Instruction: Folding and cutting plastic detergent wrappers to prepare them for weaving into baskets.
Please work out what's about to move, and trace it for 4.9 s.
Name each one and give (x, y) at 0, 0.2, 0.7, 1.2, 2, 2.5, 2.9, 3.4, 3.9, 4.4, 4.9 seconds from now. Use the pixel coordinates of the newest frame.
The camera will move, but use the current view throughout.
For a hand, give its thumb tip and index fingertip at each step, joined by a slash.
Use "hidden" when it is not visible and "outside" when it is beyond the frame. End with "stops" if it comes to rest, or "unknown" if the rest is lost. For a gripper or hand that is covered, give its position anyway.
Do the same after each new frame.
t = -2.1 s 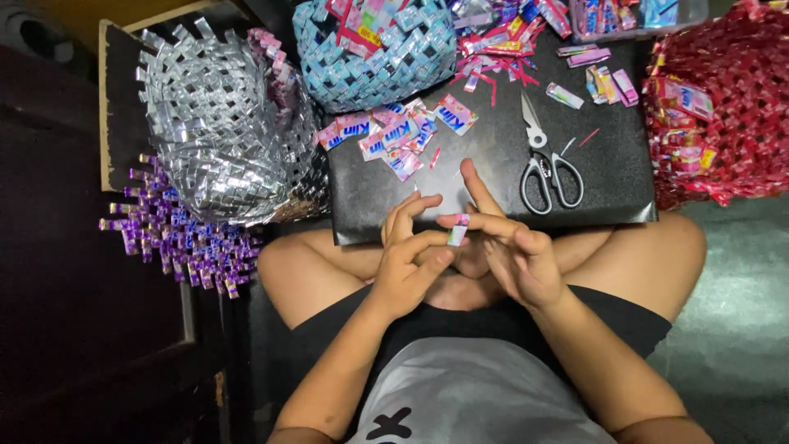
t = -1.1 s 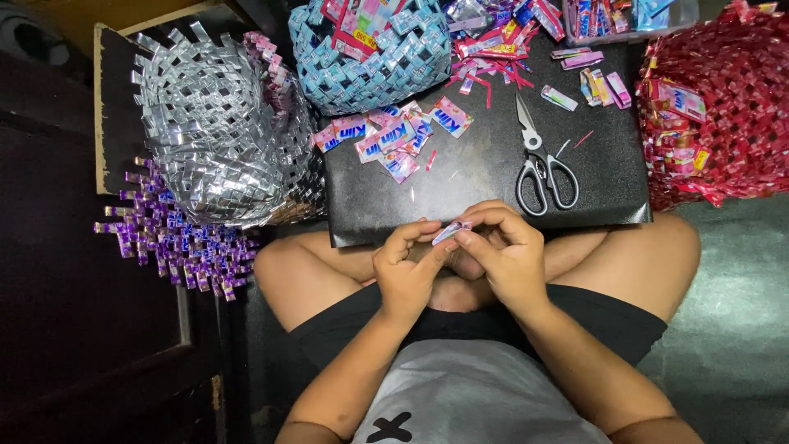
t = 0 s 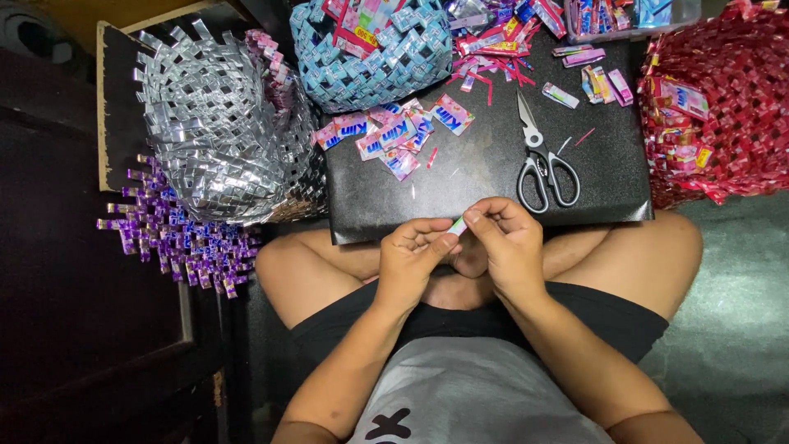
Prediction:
scissors with black and white handles: (538, 153) (538, 153) (523, 147) (524, 249) (487, 275) (522, 252) (481, 246) (496, 267) (498, 238) (500, 241) (517, 302)
small folded wrapper strip: (459, 226) (459, 225) (448, 213) (445, 211) (439, 229) (428, 248) (433, 232) (452, 230) (464, 233) (463, 239) (461, 230)
left hand: (455, 238)/(449, 223) (456, 237)/(450, 218) (443, 226)/(426, 218) (437, 225)/(416, 225) (437, 229)/(441, 258) (423, 249)/(409, 276) (445, 242)/(438, 242) (449, 233)/(442, 257) (463, 252)/(470, 245) (460, 254)/(460, 269) (454, 241)/(459, 254)
right hand: (465, 213)/(470, 213) (465, 213)/(470, 212) (512, 174)/(533, 137) (504, 203)/(494, 150) (457, 239)/(434, 219) (500, 218)/(486, 193) (459, 237)/(457, 235) (471, 249)/(454, 220) (462, 227)/(462, 230) (472, 228)/(472, 235) (470, 252)/(446, 221)

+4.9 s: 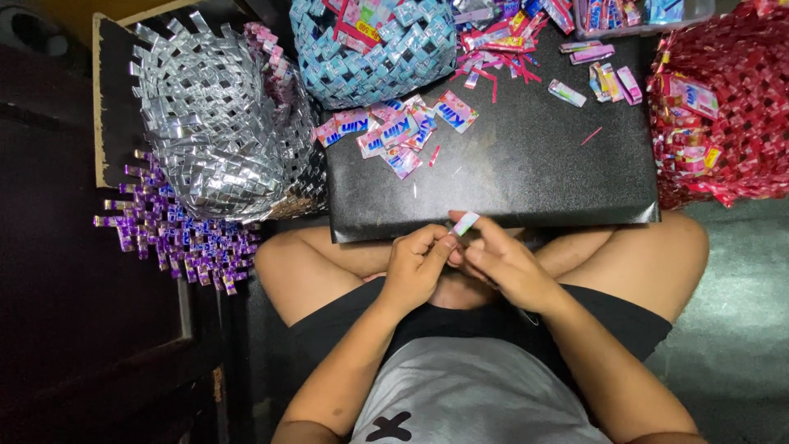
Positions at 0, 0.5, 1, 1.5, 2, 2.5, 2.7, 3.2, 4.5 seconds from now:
scissors with black and white handles: (518, 300) (584, 218) (477, 276) (547, 157) (511, 143) stops
small folded wrapper strip: (464, 226) (416, 244) (443, 240) (428, 242) (443, 202) (459, 186) (480, 172) (556, 101) (575, 91)
left hand: (456, 237)/(461, 250) (405, 253)/(413, 275) (434, 245)/(431, 266) (416, 243)/(413, 267) (445, 214)/(425, 219) (455, 193)/(445, 174) (449, 188)/(446, 163) (447, 191)/(448, 175) (399, 140)/(386, 129)
right hand: (471, 249)/(448, 217) (599, 171)/(578, 145) (466, 243)/(437, 230) (529, 156)/(547, 116) (465, 191)/(459, 173) (476, 200)/(477, 188) (487, 181)/(491, 173) (557, 114)/(563, 117) (514, 143)/(520, 134)

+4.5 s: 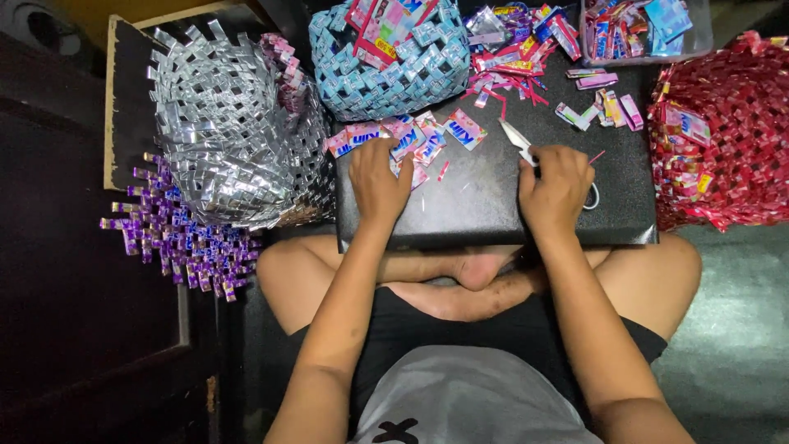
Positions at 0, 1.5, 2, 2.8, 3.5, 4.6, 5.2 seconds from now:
pink Klin detergent sachet: (391, 26) (394, 10) (369, 158) (364, 180) (392, 157) (440, 203) (420, 178)
left hand: (410, 156)/(397, 145) (381, 55)/(373, 36) (378, 167)/(365, 155) (366, 183)/(363, 177) (387, 180)/(380, 175) (432, 203)/(425, 207) (415, 189)/(403, 194)
right hand: (522, 162)/(529, 154) (526, 162)/(536, 148) (467, 173)/(468, 156) (419, 201)/(415, 175) (454, 155)/(466, 125) (489, 193)/(482, 194) (540, 200)/(552, 177)

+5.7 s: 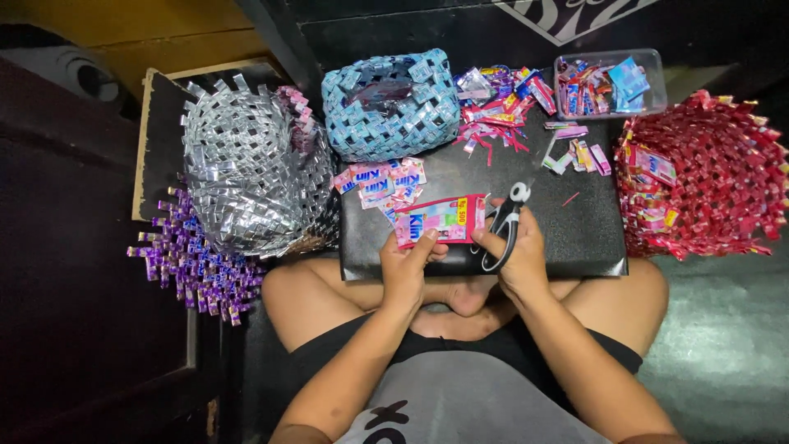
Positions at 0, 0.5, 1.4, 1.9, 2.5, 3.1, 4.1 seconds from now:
scissors with black and white handles: (509, 215) (496, 273) (488, 265) (488, 264) (488, 250) (510, 143) (480, 278)
pink Klin detergent sachet: (440, 221) (445, 196) (463, 202) (462, 202) (445, 211) (434, 222) (441, 215)
red and yellow sachet end offcut: hidden hidden hidden hidden (497, 194) (490, 140) (499, 148)
left hand: (433, 230)/(423, 232) (450, 209)/(447, 215) (468, 219)/(457, 218) (470, 217)/(457, 210) (458, 228)/(445, 220) (439, 240)/(428, 225) (462, 229)/(440, 208)
right hand: (474, 235)/(497, 203) (464, 294)/(478, 257) (466, 284)/(471, 259) (466, 282)/(474, 264) (467, 261)/(477, 250) (497, 166)/(517, 145) (469, 297)/(466, 279)

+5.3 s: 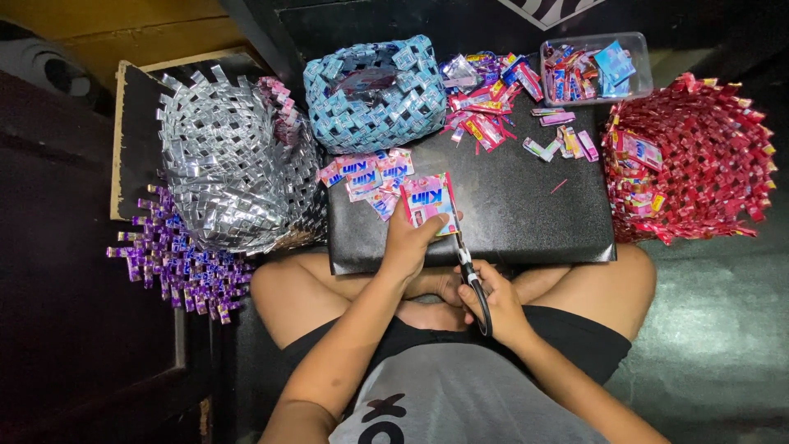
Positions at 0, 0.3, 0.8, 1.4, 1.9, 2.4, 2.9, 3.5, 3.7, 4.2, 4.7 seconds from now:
pink Klin detergent sachet: (429, 205) (433, 209) (435, 211) (440, 216) (445, 219) (444, 218) (443, 218) (440, 217) (440, 217) (443, 220) (437, 218)
left hand: (455, 218)/(434, 195) (455, 224)/(436, 202) (460, 226)/(442, 203) (464, 229)/(448, 207) (468, 234)/(454, 209) (467, 233)/(452, 208) (464, 230)/(449, 208) (464, 229)/(449, 208) (466, 230)/(450, 210) (465, 234)/(451, 212) (453, 231)/(440, 216)
right hand: (457, 287)/(456, 272) (458, 285)/(456, 269) (459, 283)/(455, 268) (461, 280)/(458, 266) (461, 278)/(459, 263) (461, 280)/(460, 265) (462, 281)/(461, 265) (460, 281)/(460, 268) (461, 280)/(460, 267) (461, 275)/(460, 265) (461, 272)/(463, 261)

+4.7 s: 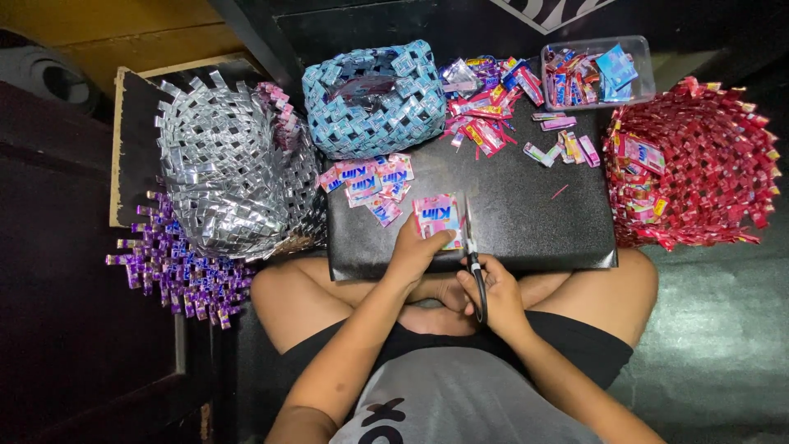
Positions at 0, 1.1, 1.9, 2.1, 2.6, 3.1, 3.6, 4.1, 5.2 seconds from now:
scissors with black and white handles: (473, 258) (493, 150) (491, 160) (513, 163) (518, 117) (472, 208) (464, 257) (461, 260) (462, 237)
pink Klin detergent sachet: (438, 222) (400, 213) (386, 212) (397, 210) (409, 216) (417, 208) (419, 198) (419, 198) (408, 205)
thin red sachet edge trimming: hidden hidden (453, 173) (470, 182) (475, 148) (511, 158) stops
left hand: (454, 235)/(441, 220) (409, 217)/(409, 216) (389, 220)/(391, 219) (405, 222)/(401, 219) (407, 221)/(399, 211) (420, 215)/(410, 207) (433, 206)/(409, 191) (433, 207)/(412, 194) (423, 211)/(407, 200)
right hand: (462, 275)/(464, 265) (465, 154)/(487, 138) (452, 179)/(480, 147) (470, 183)/(499, 155) (480, 143)/(500, 109) (443, 238)/(457, 200) (452, 277)/(453, 257) (446, 276)/(448, 259) (444, 257)/(449, 239)

